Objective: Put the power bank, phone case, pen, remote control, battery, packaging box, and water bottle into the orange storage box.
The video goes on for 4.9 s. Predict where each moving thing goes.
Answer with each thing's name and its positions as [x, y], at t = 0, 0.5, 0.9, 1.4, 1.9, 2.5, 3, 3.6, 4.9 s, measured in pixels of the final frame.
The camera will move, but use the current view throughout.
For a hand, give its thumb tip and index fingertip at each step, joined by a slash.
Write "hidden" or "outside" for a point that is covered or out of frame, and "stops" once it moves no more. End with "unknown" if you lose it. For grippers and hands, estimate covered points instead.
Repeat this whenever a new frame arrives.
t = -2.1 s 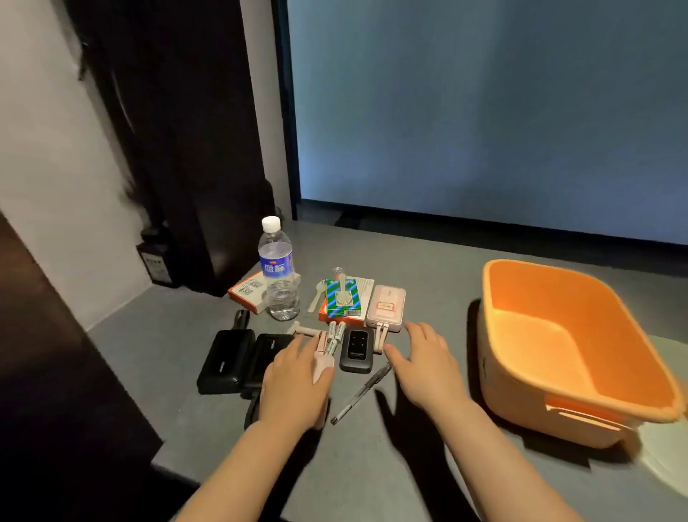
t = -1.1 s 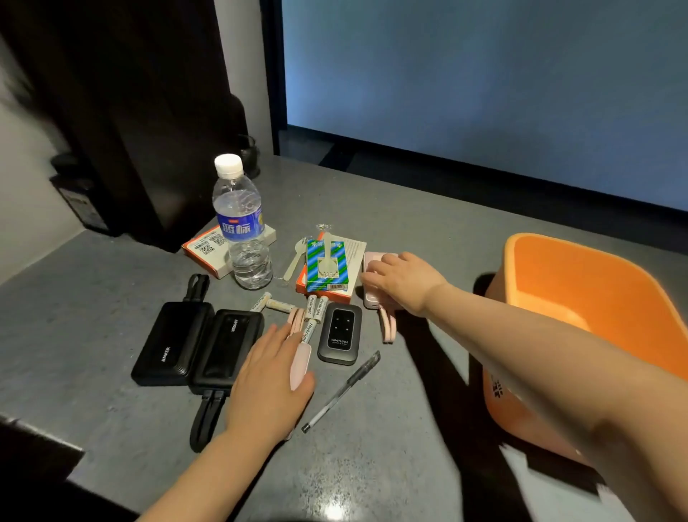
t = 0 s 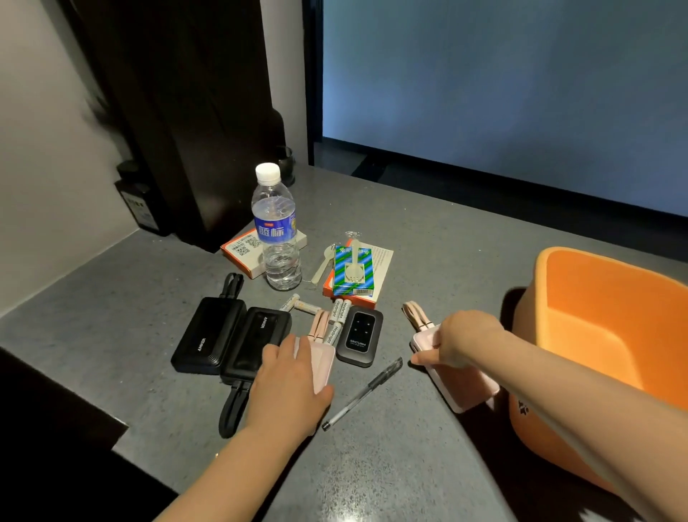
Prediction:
pink power bank with label: [454, 369] [441, 377] [580, 324] [629, 348] [607, 375] [611, 401] stops
plain pink power bank: [316, 368] [318, 370] [332, 361] [522, 301] [574, 292] [637, 291] [674, 308] [662, 341] [634, 367]
left hand: [334, 376]/[310, 332] [338, 384]/[321, 336] [346, 371]/[335, 316] [516, 320]/[529, 255] [572, 322]/[584, 252] [637, 327]/[640, 243] [678, 339]/[634, 309] [596, 324]/[573, 294] [590, 335]/[566, 297]
right hand: [406, 356]/[448, 348] [406, 379]/[447, 342] [543, 309]/[566, 283] [594, 366]/[621, 312] [566, 357]/[613, 347] outside/[634, 270] outside [616, 321]/[678, 306] [593, 397]/[588, 352]

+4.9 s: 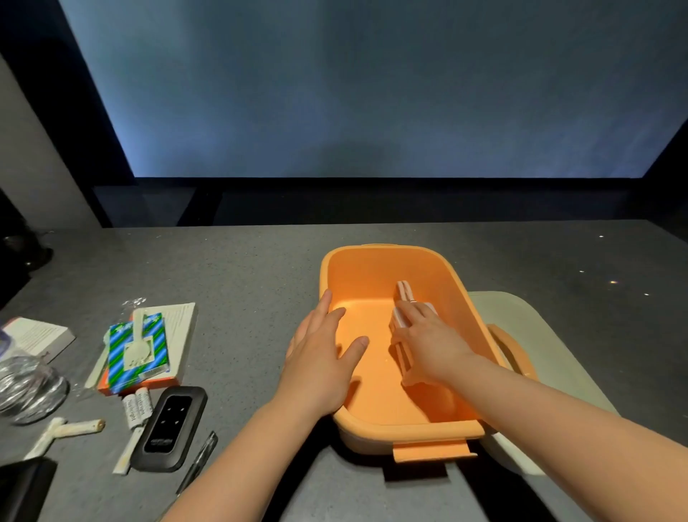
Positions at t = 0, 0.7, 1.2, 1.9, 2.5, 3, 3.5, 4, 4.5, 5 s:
pen: [196, 468] [210, 470] [236, 482] [261, 402] [372, 268] [362, 317] [362, 320] stops
small gray-black remote control: [170, 427] [170, 427] [167, 433] [198, 427] [260, 335] [268, 332] [369, 291] [375, 285] [360, 305] [363, 309]
left hand: [366, 334]/[346, 302] outside/[148, 483] [148, 455]/[138, 421] [211, 440]/[184, 403] [280, 345]/[247, 309] [289, 341]/[258, 301] [367, 305]/[344, 266] [373, 327]/[345, 284] [357, 326]/[321, 289] [356, 325]/[322, 288]
right hand: [400, 377]/[389, 336] [185, 515]/[169, 485] [175, 487]/[205, 409] [237, 427]/[244, 428] [371, 272]/[373, 267] [368, 300]/[369, 297] [382, 271]/[369, 269] [357, 289]/[377, 256] [370, 314]/[355, 292] [382, 306]/[376, 309]

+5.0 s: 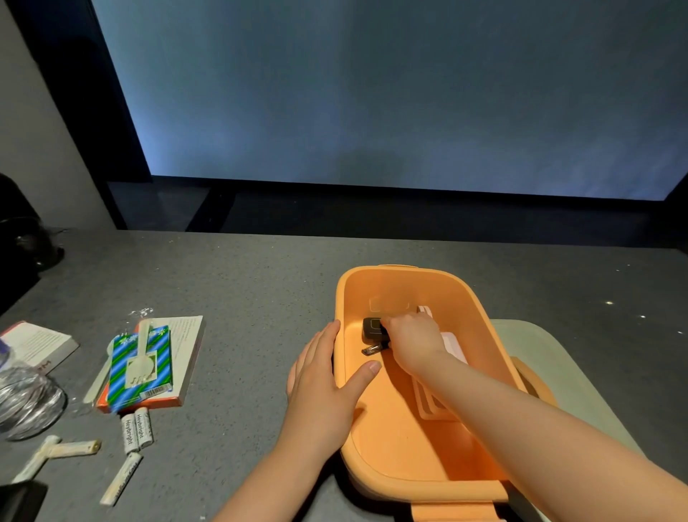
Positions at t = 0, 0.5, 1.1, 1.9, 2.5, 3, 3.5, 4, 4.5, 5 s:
black power bank: [19, 504] [19, 504] [19, 504] outside outside [375, 460] [440, 342] [438, 349] stops
black power bank: outside outside outside outside outside [223, 423] [316, 349] [312, 360] [392, 356] [410, 347]
left hand: [374, 356]/[337, 311] [319, 370]/[294, 335] outside outside outside [263, 447]/[195, 384] [349, 384]/[287, 303] [345, 394]/[287, 311] [421, 383]/[367, 298] [431, 388]/[421, 338]
right hand: [397, 329]/[390, 331] [352, 334]/[343, 308] outside outside outside outside/[388, 444] [409, 353]/[460, 326] [412, 338]/[454, 311] [410, 335]/[431, 296] [405, 347]/[431, 304]

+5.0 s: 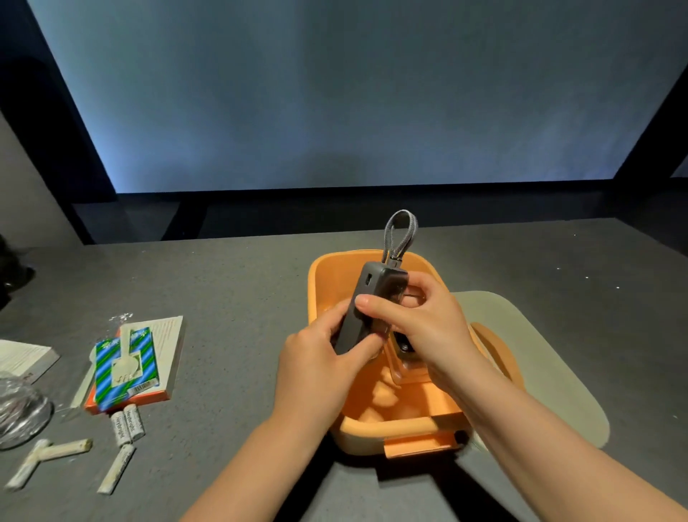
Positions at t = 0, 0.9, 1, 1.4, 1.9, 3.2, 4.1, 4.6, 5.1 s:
black power bank: [370, 310] [388, 404] [387, 406] [404, 398] stops
green and blue striped box: [126, 368] [126, 368] [126, 368] [126, 368] [126, 368] [236, 390] [304, 332] [308, 318] [361, 290]
wrapped plastic spoon: [125, 358] [125, 358] [125, 358] [125, 358] [125, 358] [242, 372] [420, 297] [438, 325] [438, 325]
left hand: [386, 338]/[374, 297] [328, 373]/[324, 335] [328, 374]/[322, 334] [260, 361]/[261, 339] [105, 484]/[98, 460] [216, 386]/[226, 359] [289, 329]/[294, 313] [298, 320]/[298, 309] [341, 356]/[305, 314]
right hand: [360, 303]/[384, 271] [398, 413]/[358, 381] [396, 409]/[356, 383] [312, 334]/[298, 317] [160, 442]/[150, 415] [236, 387]/[250, 383] [423, 289]/[429, 291] [321, 338]/[323, 283] [374, 308]/[362, 271]

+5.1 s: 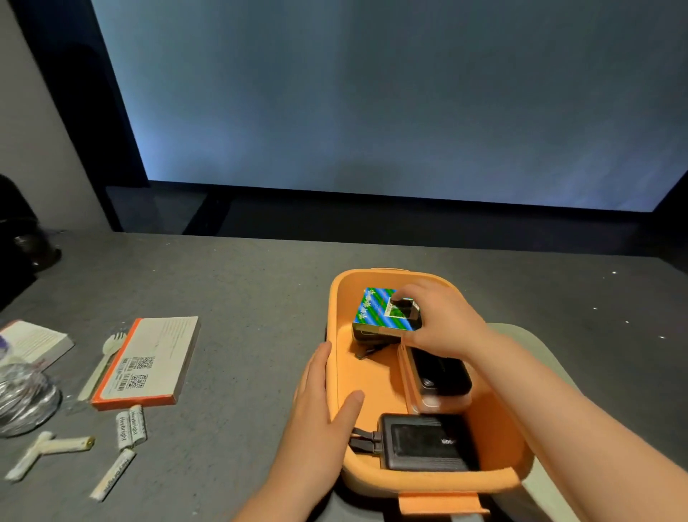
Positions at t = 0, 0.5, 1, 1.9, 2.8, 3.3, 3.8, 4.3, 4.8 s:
green and blue striped box: [386, 312] [366, 332] [365, 332] [358, 341] stops
white battery: [138, 424] [138, 424] [138, 424] [138, 424] [153, 444] [164, 445] [271, 400] [370, 340] [342, 328]
white battery: [124, 429] [124, 429] [124, 429] [124, 429] [130, 446] [135, 442] [232, 387] [327, 355] [310, 347]
left hand: [361, 386]/[327, 335] [356, 385]/[327, 335] [341, 387]/[319, 347] [85, 474]/[89, 440] [128, 435]/[136, 405] [146, 442]/[140, 411] [243, 406]/[227, 366] [339, 372]/[322, 339] [320, 366]/[305, 331]
right hand: [399, 334]/[390, 292] [376, 333]/[363, 314] [379, 338]/[367, 315] [156, 448]/[127, 419] [142, 463]/[140, 423] [144, 468]/[158, 426] [255, 437]/[274, 383] [358, 359]/[369, 322] [336, 342]/[345, 319]

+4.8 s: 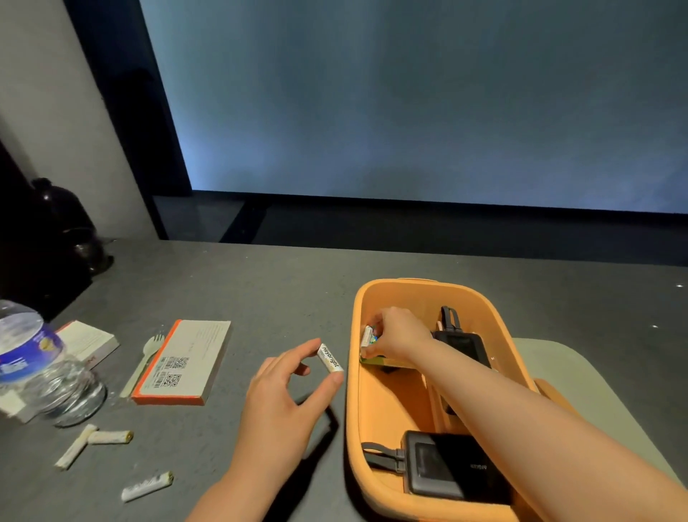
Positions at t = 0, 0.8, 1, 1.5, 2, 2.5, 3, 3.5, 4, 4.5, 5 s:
green and blue striped box: [378, 353] [378, 353] [378, 353] [373, 335] [369, 328] stops
white battery: [330, 358] [376, 323] hidden hidden hidden hidden hidden hidden hidden hidden hidden
white battery: [146, 487] [146, 487] [146, 487] [146, 487] [146, 487] [174, 463] [207, 476] [266, 427] [400, 336] [381, 332] [381, 332]
white battery: [110, 437] [110, 437] [110, 437] [110, 437] [110, 437] [126, 434] [157, 454] [234, 416] [356, 350] [361, 348] [393, 327]
left hand: [339, 379]/[325, 341] [371, 383]/[360, 339] [357, 387]/[352, 342] [300, 423]/[300, 389] [83, 514]/[91, 471] [124, 439]/[120, 408] [154, 474]/[162, 466] [245, 437]/[233, 404] [369, 365]/[359, 332] [371, 363]/[364, 330] [392, 371]/[376, 314]
right hand: [360, 353]/[370, 329] [367, 330]/[375, 311] [369, 333]/[374, 322] [380, 317]/[374, 308] [155, 516]/[142, 490] [174, 460]/[167, 444] [193, 515]/[201, 464] [241, 471]/[260, 391] [390, 349]/[395, 316] [388, 338]/[389, 311] [384, 339]/[397, 323]

